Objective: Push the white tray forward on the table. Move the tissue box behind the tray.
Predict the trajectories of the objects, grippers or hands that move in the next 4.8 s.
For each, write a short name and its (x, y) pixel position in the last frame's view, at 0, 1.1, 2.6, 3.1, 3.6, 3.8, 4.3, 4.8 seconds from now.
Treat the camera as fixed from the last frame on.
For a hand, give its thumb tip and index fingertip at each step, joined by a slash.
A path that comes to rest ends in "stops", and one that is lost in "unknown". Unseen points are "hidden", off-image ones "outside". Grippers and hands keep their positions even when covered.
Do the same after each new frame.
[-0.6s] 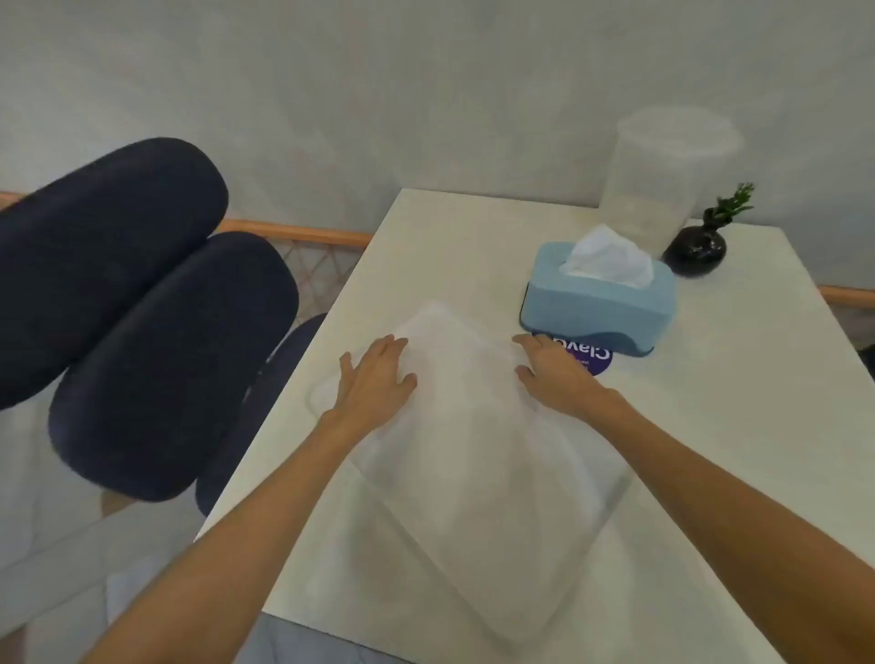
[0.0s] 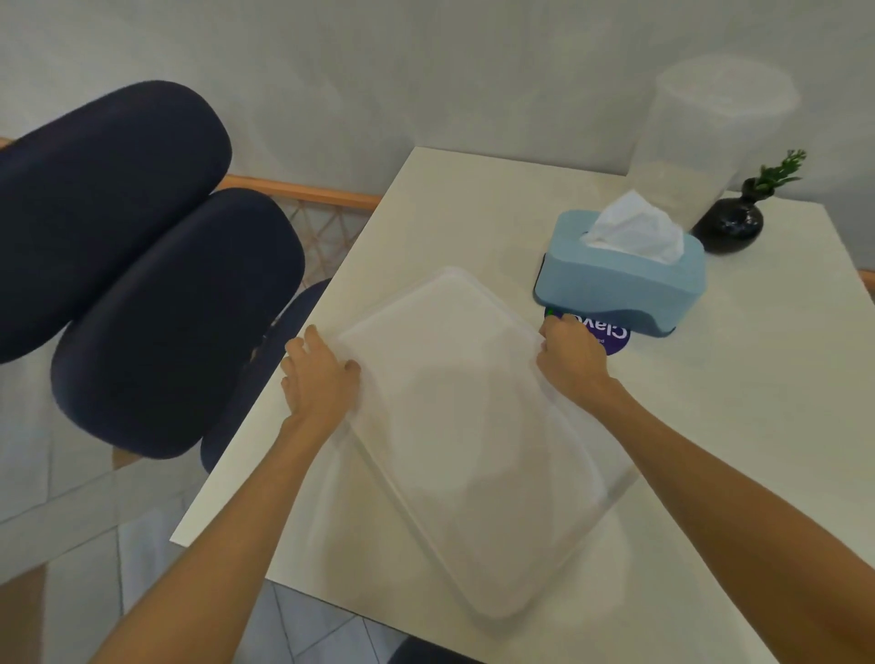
white tray: (479, 427) (418, 339) (414, 312) stops
light blue tissue box: (621, 272) (621, 272) (621, 272) (619, 268) (574, 199) (517, 162) (454, 170) (459, 162)
left hand: (351, 363)/(309, 330) (335, 277)/(333, 282) (549, 194)/(539, 224) (569, 221)/(556, 255) (512, 166)/(509, 186) (459, 126)/(459, 147) (414, 140)/(415, 161) (419, 130)/(421, 154)
right hand: (551, 349)/(552, 334) (518, 330)/(520, 327) (704, 308)/(690, 317) (704, 254)/(680, 271) (647, 183)/(641, 191) (578, 145)/(571, 154) (492, 154)/(498, 171) (492, 140)/(502, 160)

